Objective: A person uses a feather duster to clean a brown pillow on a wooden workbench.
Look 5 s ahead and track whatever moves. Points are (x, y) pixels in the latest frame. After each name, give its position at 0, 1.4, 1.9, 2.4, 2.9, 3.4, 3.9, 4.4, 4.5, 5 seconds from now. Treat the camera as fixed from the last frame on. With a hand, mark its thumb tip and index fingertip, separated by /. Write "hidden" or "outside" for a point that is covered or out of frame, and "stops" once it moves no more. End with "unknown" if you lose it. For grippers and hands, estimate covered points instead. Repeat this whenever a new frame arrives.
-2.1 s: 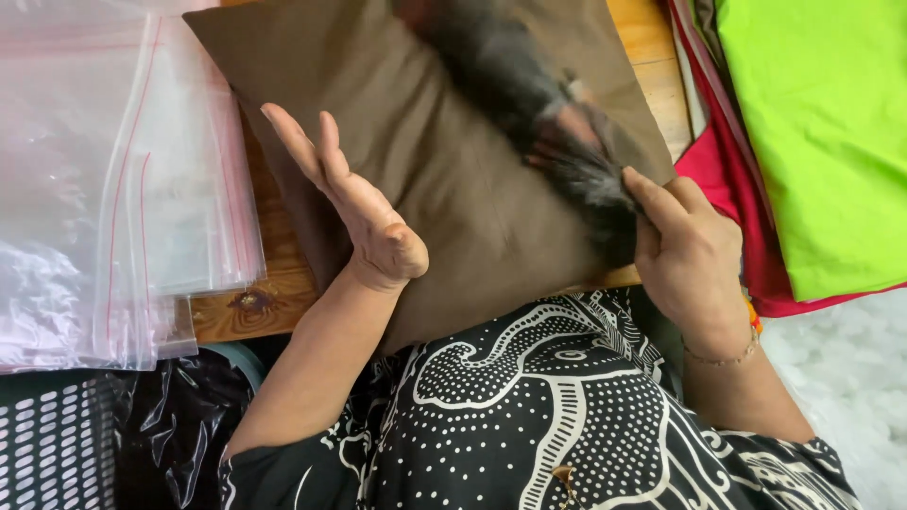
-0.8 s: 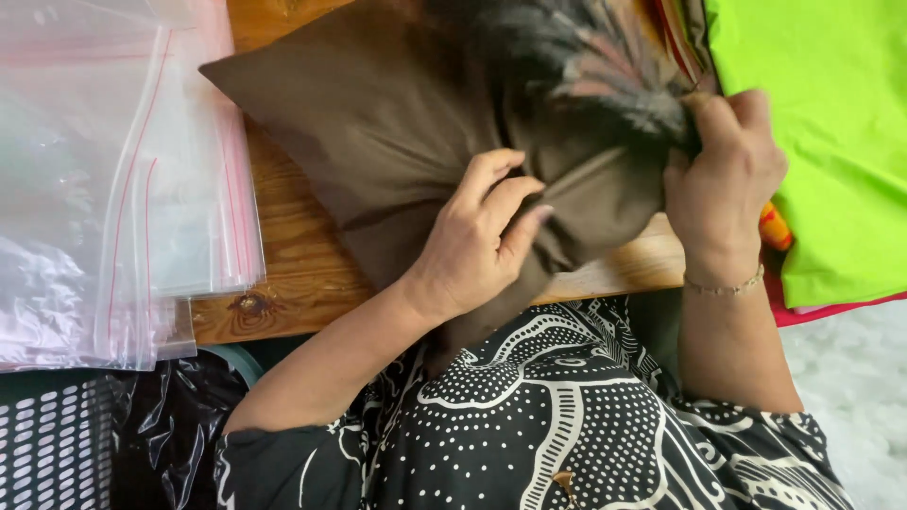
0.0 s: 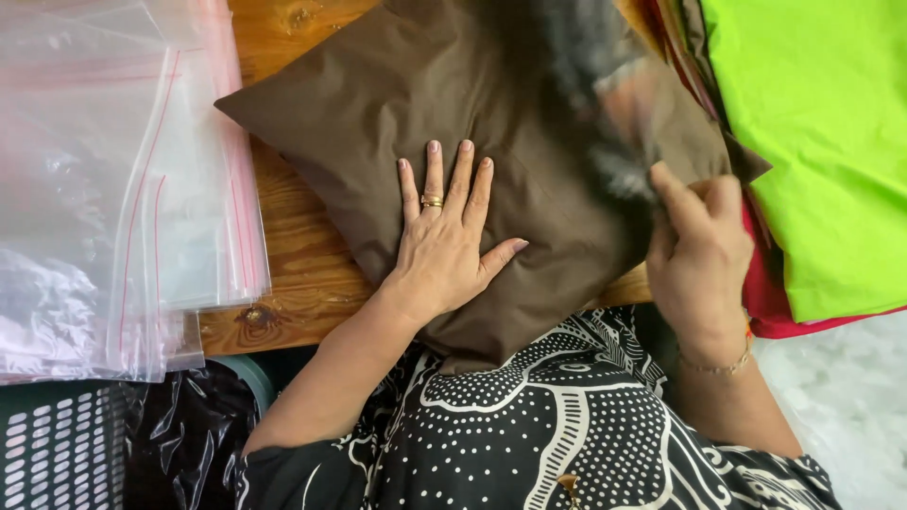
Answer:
brown pillow: (489, 156) (476, 162) (472, 162) (469, 155) (470, 157) (472, 153) (484, 150) (475, 169) (476, 172) (475, 164)
feather duster with orange handle: (631, 120) (655, 81) (623, 110) (674, 104) (653, 108) (677, 100) (680, 91) (690, 70) (658, 72) (615, 43)
left hand: (526, 241)/(488, 157) (529, 246)/(494, 164) (525, 242)/(490, 164) (521, 233)/(487, 156) (521, 233)/(487, 158) (511, 238)/(483, 173) (421, 118)/(376, 104) (427, 175)/(391, 182) (431, 156)/(394, 184) (380, 85)/(362, 97)
right hand: (663, 209)/(652, 171) (691, 153)/(685, 116) (681, 177)/(674, 147) (712, 168)/(708, 140) (700, 177)/(693, 142) (713, 174)/(709, 145) (714, 170)/(706, 139) (695, 148)/(711, 124) (662, 150)/(704, 123) (664, 110)/(662, 75)

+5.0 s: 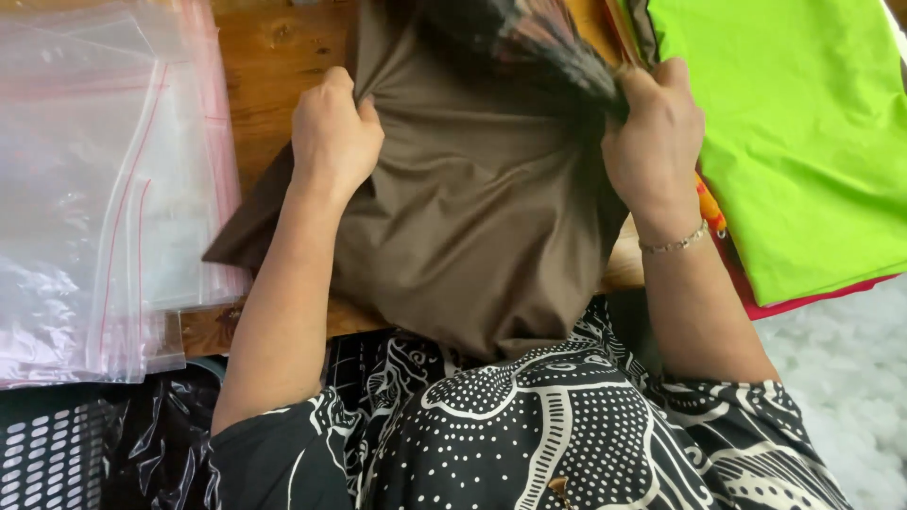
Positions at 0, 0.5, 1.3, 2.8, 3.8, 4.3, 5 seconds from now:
brown pillow: (453, 170) (435, 153) (442, 155) (437, 154) (446, 151) (424, 162) (469, 170)
feather duster with orange handle: (574, 57) (472, 157) (596, 124) (573, 119) (633, 109) (662, 109) (642, 114)
left hand: (363, 100)/(346, 111) (447, 186)/(390, 130) (436, 191)/(383, 137) (450, 219)/(392, 123) (495, 223)/(455, 159) (345, 222)/(379, 187) (435, 158)/(477, 124)
right hand: (623, 115)/(618, 84) (552, 213)/(528, 174) (636, 193)/(624, 154) (625, 188)/(606, 144) (670, 171)/(659, 132) (699, 169)/(695, 132) (689, 175)/(687, 141)

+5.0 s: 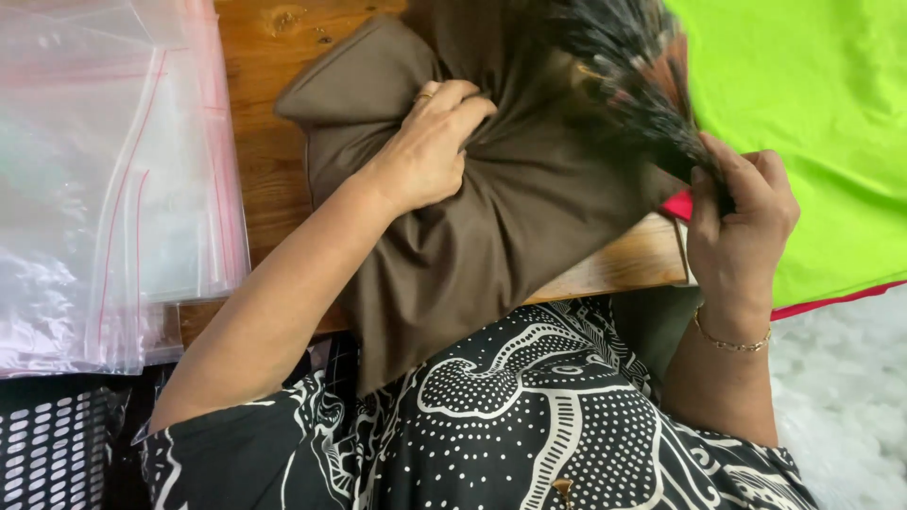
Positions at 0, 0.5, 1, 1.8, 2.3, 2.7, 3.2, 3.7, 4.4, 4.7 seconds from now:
brown pillow: (475, 163) (459, 171) (463, 172) (460, 170) (459, 170) (453, 162) (439, 155) (438, 155) (446, 162) (446, 160)
feather duster with orange handle: (659, 106) (543, 184) (571, 157) (571, 168) (593, 155) (564, 155) (500, 113) (458, 168) (625, 130) (565, 201)
left hand: (440, 150)/(485, 115) (476, 194)/(402, 135) (485, 186)/(421, 137) (485, 186)/(410, 113) (484, 186)/(410, 115) (488, 188)/(383, 96) (479, 196)/(386, 90) (478, 196)/(385, 88) (481, 182)/(393, 85) (473, 179)/(389, 84)
right hand: (707, 172)/(706, 135) (612, 220)/(594, 194) (647, 198)/(626, 162) (643, 209)/(630, 170) (658, 201)/(648, 167) (635, 192)/(616, 158) (572, 164)/(537, 118) (535, 216)/(491, 174) (676, 197)/(663, 158) (638, 230)/(624, 195)

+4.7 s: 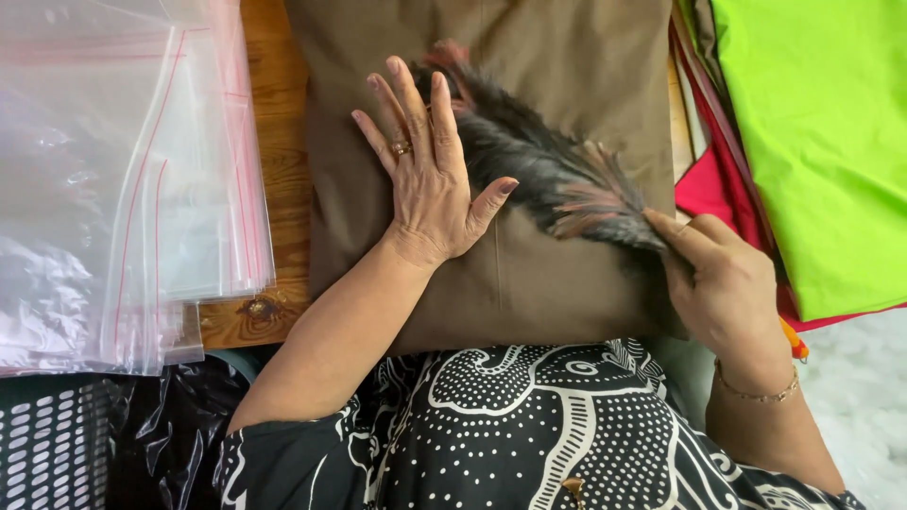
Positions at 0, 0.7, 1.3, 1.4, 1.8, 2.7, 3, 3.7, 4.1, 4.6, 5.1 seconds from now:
brown pillow: (489, 163) (488, 164) (491, 165) (490, 165) (494, 162) (501, 164) (502, 164) (492, 171) (491, 172) (494, 188) (483, 160)
feather duster with orange handle: (598, 205) (715, 152) (573, 208) (576, 199) (507, 228) (576, 187) (612, 151) (637, 160) (618, 157) (582, 198) (633, 28)
left hand: (516, 183)/(434, 80) (511, 174)/(452, 81) (506, 174)/(478, 110) (507, 178)/(481, 112) (521, 191)/(520, 130) (456, 182)/(371, 76) (443, 180)/(368, 71) (485, 137)/(428, 79) (479, 161)/(433, 104) (413, 138)/(398, 131) (390, 148)/(365, 185)
right hand: (674, 238)/(661, 202) (744, 228)/(742, 188) (654, 247)/(636, 209) (656, 234)/(636, 199) (610, 231)/(558, 194) (656, 256)/(633, 215) (668, 217)/(650, 181) (698, 221)/(688, 186) (673, 215)/(668, 182) (615, 272)/(639, 213) (666, 79)/(658, 44)

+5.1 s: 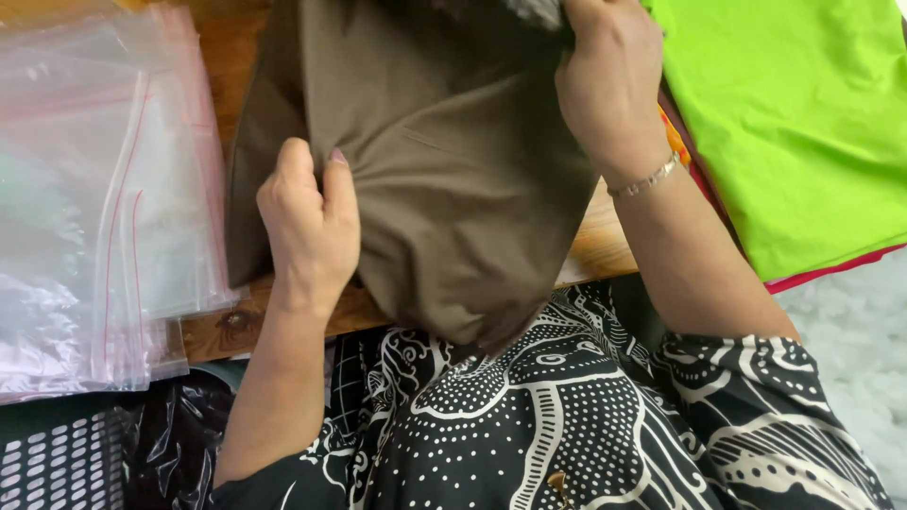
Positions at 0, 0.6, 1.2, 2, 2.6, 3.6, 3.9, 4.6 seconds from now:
brown pillow: (425, 156) (413, 150) (424, 137) (449, 121) (442, 115) (419, 140) (428, 140) (418, 131)
feather duster with orange handle: (553, 17) (510, 156) (568, 96) (534, 138) (597, 90) (557, 107) (582, 67) (480, 149)
left hand: (332, 153)/(311, 190) (459, 171)/(380, 106) (460, 185)/(398, 125) (442, 170)/(377, 114) (455, 220)/(443, 172) (444, 155)/(399, 93) (434, 151)/(352, 78) (421, 164)/(328, 76)
right hand: (592, 61)/(577, 29) (591, 196)/(560, 159) (628, 154)/(612, 130) (594, 202)/(569, 171) (648, 154)/(640, 119) (617, 180)/(597, 135) (621, 128)/(605, 98) (558, 180)/(529, 149)

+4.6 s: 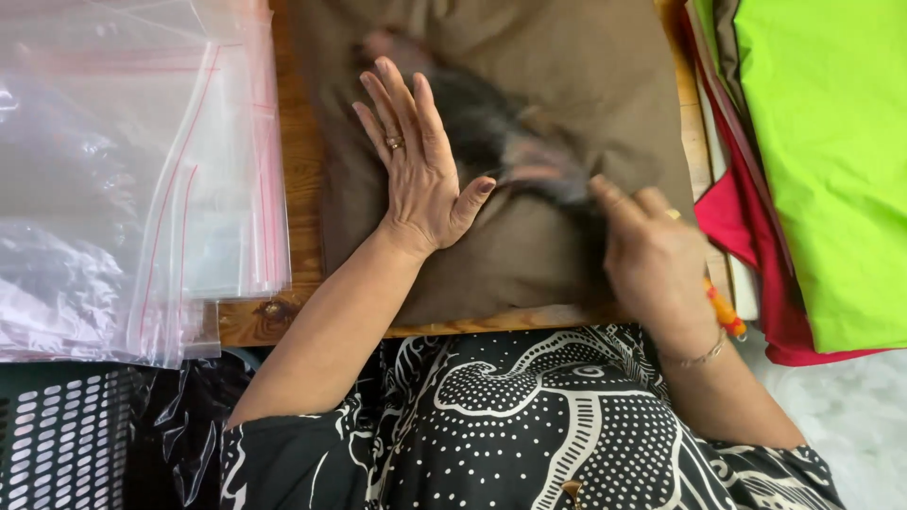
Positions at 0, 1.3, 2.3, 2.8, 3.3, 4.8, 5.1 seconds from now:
brown pillow: (496, 149) (503, 151) (500, 158) (501, 159) (497, 163) (515, 141) (506, 144)
feather duster with orange handle: (546, 170) (493, 137) (584, 181) (570, 246) (558, 172) (724, 182) (724, 182)
left hand: (492, 182)/(414, 79) (496, 166)/(483, 105) (425, 164)/(357, 59) (417, 156)/(374, 55) (519, 189)/(469, 139) (483, 191)/(472, 196) (491, 208)/(480, 208)
right hand: (623, 215)/(598, 178) (572, 178)/(538, 137) (648, 252)/(626, 218) (642, 286)/(626, 254) (650, 233)/(627, 190) (543, 237)/(543, 234) (504, 257)/(513, 254)

